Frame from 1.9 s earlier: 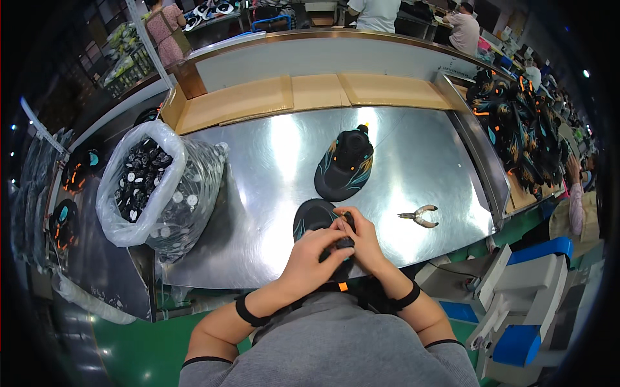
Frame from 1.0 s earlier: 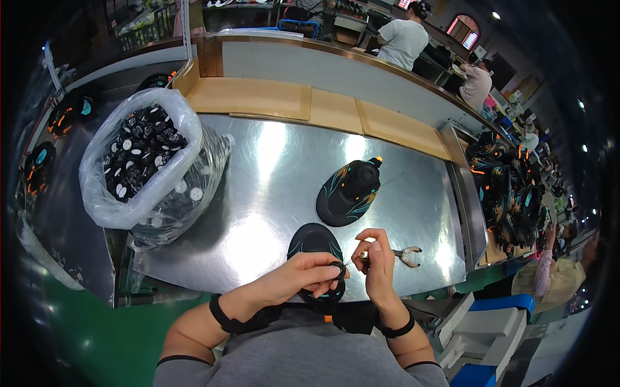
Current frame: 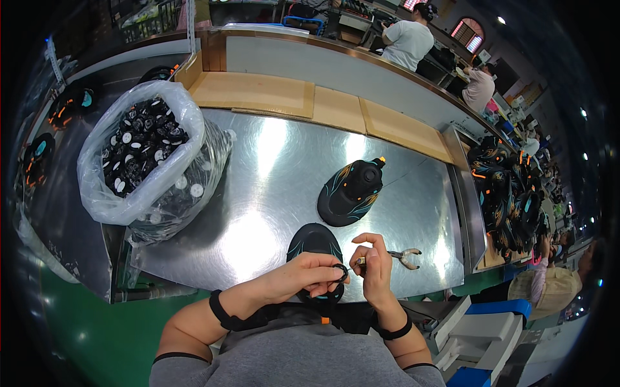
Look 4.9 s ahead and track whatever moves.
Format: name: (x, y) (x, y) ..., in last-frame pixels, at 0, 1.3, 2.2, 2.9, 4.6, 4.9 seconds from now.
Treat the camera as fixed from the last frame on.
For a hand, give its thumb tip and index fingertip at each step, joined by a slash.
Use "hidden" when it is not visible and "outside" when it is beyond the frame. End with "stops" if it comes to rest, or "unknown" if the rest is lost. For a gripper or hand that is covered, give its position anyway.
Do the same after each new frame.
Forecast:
black shoe upper with teal and orange pattern: (315, 250) (316, 267) (319, 254) (327, 268) (118, 176) (98, 189)
dark lighter: (362, 262) (366, 273) (329, 276) (357, 289) (420, 233) (420, 233)
round black lace dial: (339, 272) (337, 258) (316, 222) (340, 266) hidden hidden
left hand: (341, 270)/(347, 281) (333, 262)/(342, 263) (316, 226)/(320, 223) (335, 260)/(336, 266) (111, 155)/(110, 149) (94, 138)/(88, 126)
right hand: (373, 246)/(356, 243) (350, 271)/(349, 259) (317, 273)/(318, 266) (347, 286)/(352, 275) (397, 263)/(400, 252) (408, 249)/(415, 241)

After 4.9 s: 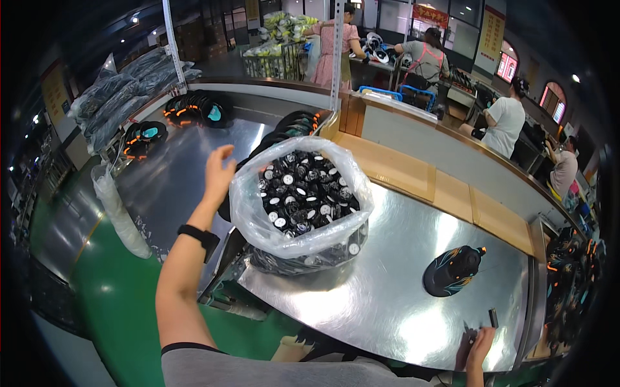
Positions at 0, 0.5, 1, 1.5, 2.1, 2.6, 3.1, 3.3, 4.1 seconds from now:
black shoe upper with teal and orange pattern: (452, 271) (449, 266) (468, 295) (427, 329) (431, 322) (424, 322) (428, 329) (442, 333) (443, 332)
small pliers: (470, 335) (496, 316) (532, 283) (485, 328) (414, 369) (457, 347) (472, 350) (481, 343) (474, 334)
round black lace dial: hidden hidden (396, 286) (426, 302) (437, 309) (434, 298) (439, 310) (447, 322) (443, 314)
left hand: (235, 160)/(231, 147) (280, 198)/(294, 188) (390, 294)/(400, 281) (428, 304)/(430, 299) (436, 312)/(441, 312) (434, 298)/(437, 293) (440, 311)/(444, 306) (446, 323)/(452, 314) (442, 318)/(449, 304)
right hand: (477, 332)/(485, 325) (460, 287)/(468, 266) (515, 285)/(511, 282) (439, 344)/(445, 329) (399, 373)/(406, 365) (444, 339)/(453, 325) (455, 348)/(483, 320) (458, 335)/(464, 323) (454, 326)/(453, 324)

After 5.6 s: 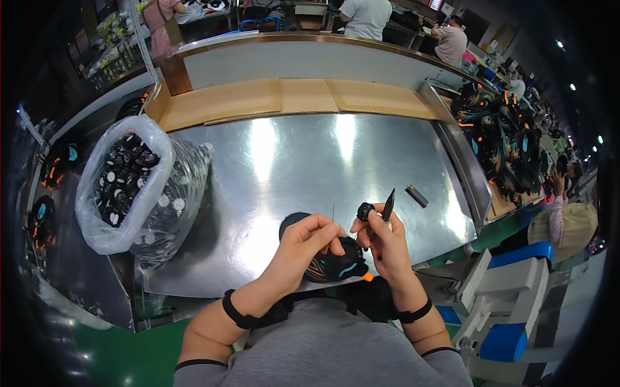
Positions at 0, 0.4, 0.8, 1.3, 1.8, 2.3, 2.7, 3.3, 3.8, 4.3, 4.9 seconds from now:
black shoe upper with teal and orange pattern: (327, 255) (303, 228) (302, 226) (300, 228) (304, 231) (301, 229) (324, 213) (350, 248) (342, 258) (345, 263) (351, 267)
small pliers: (387, 215) (395, 218) (391, 221) (389, 223) (376, 242) (368, 225) (392, 214) (385, 226) (379, 236) (375, 259) (365, 247)
round black lace dial: (365, 211) (368, 219) (362, 223) (358, 229) (333, 218) hidden hidden hidden hidden hidden hidden
left hand: (334, 231)/(340, 237) (350, 242)/(344, 247) (351, 240)/(338, 246) (347, 239)/(341, 241) (337, 235)/(337, 223) (343, 234)/(343, 225) (298, 201)/(307, 210) (354, 241)/(355, 240) (348, 249)/(351, 245) (345, 249)/(345, 246) (347, 248)/(344, 249)
right hand: (372, 212)/(364, 210) (378, 221)/(370, 220) (372, 223)/(365, 222) (364, 229)/(360, 227) (353, 241)/(353, 230) (346, 223)/(347, 222) (390, 213)/(381, 222) (377, 242)/(371, 225) (363, 245)/(363, 247) (367, 262)/(368, 245) (369, 254)/(373, 241)

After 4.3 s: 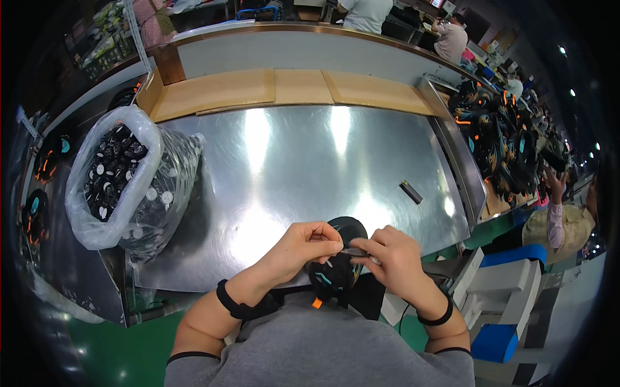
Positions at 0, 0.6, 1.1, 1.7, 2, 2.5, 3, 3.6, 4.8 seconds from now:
black shoe upper with teal and orange pattern: (337, 261) (344, 265) (331, 262) (334, 241) (328, 238) (330, 246) (324, 265) (318, 227) (310, 238)
small pliers: (368, 255) (359, 242) (335, 254) (361, 253) (381, 244) (374, 258) (371, 245) (373, 219) (373, 219)
dark lighter: (411, 192) (411, 192) (411, 192) (411, 192) (411, 192) (411, 192) (411, 192) (407, 188) (371, 237)
left hand: (338, 245)/(338, 242) (340, 244)/(337, 245) (323, 219)/(332, 226) (340, 245)/(341, 244) (338, 248)/(343, 246) (342, 254)/(339, 254) (337, 249)/(335, 260) (272, 241)/(261, 209) (343, 254)/(346, 244)
right hand: (360, 259)/(361, 241) (362, 251)/(366, 238) (343, 246)/(341, 234) (368, 248)/(364, 233) (357, 249)/(357, 248) (355, 271)/(354, 246) (368, 249)/(371, 242) (405, 197)/(408, 183) (373, 222)/(357, 222)

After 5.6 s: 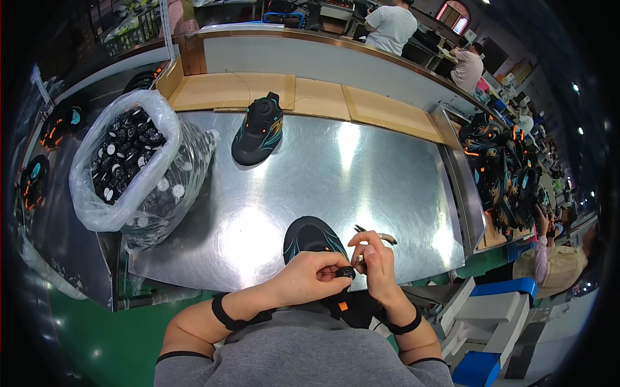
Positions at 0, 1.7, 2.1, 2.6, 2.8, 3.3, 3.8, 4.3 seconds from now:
black shoe upper with teal and orange pattern: (316, 250) (327, 262) (328, 250) (326, 251) (322, 253) (319, 245) (130, 279) (99, 185)
dark lighter: (362, 263) (335, 269) (330, 272) (345, 282) (341, 278) (336, 270) (368, 246) (395, 223)
round black lace dial: (345, 274) (332, 231) (316, 216) (335, 255) (330, 260) hidden hidden hidden
left hand: (348, 282)/(347, 276) (331, 237)/(334, 231) (321, 222)/(327, 219) (328, 251)/(330, 254) (321, 256)/(322, 258) (322, 274)/(320, 249) (123, 250)/(112, 223) (105, 160)/(104, 152)
right hand: (369, 244)/(354, 246) (317, 272)/(313, 260) (319, 272)/(319, 261) (345, 287)/(340, 270) (338, 279)/(338, 268) (330, 267)/(325, 253) (369, 219)/(369, 207) (377, 250)/(378, 233)

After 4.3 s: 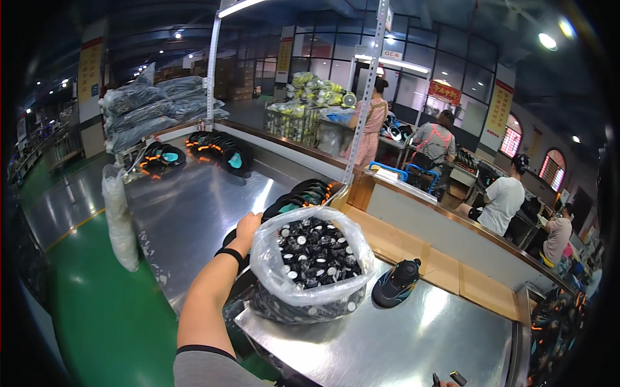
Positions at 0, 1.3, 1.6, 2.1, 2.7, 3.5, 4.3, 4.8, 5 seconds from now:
black shoe upper with teal and orange pattern: (396, 283) (384, 347) (399, 336) (394, 384) stops
small pliers: (437, 381) (396, 361) (421, 348) (452, 383) outside outside outside outside (432, 380)
round black lace dial: hidden hidden (321, 246) (395, 306) (409, 364) (414, 375) (411, 375) (421, 372) (424, 370)
left hand: (260, 224)/(261, 218) (301, 242)/(305, 232) (319, 250)/(329, 237) (393, 310)/(399, 303) (407, 365)/(413, 359) (413, 375)/(417, 368) (409, 377)/(415, 370) (385, 380)/(405, 366) outside
right hand: outside/(443, 382) (397, 349)/(390, 361) (414, 347)/(403, 351) (428, 386)/(431, 376) (425, 380)/(428, 375) outside outside (425, 380)/(428, 377) (427, 373)/(423, 372)

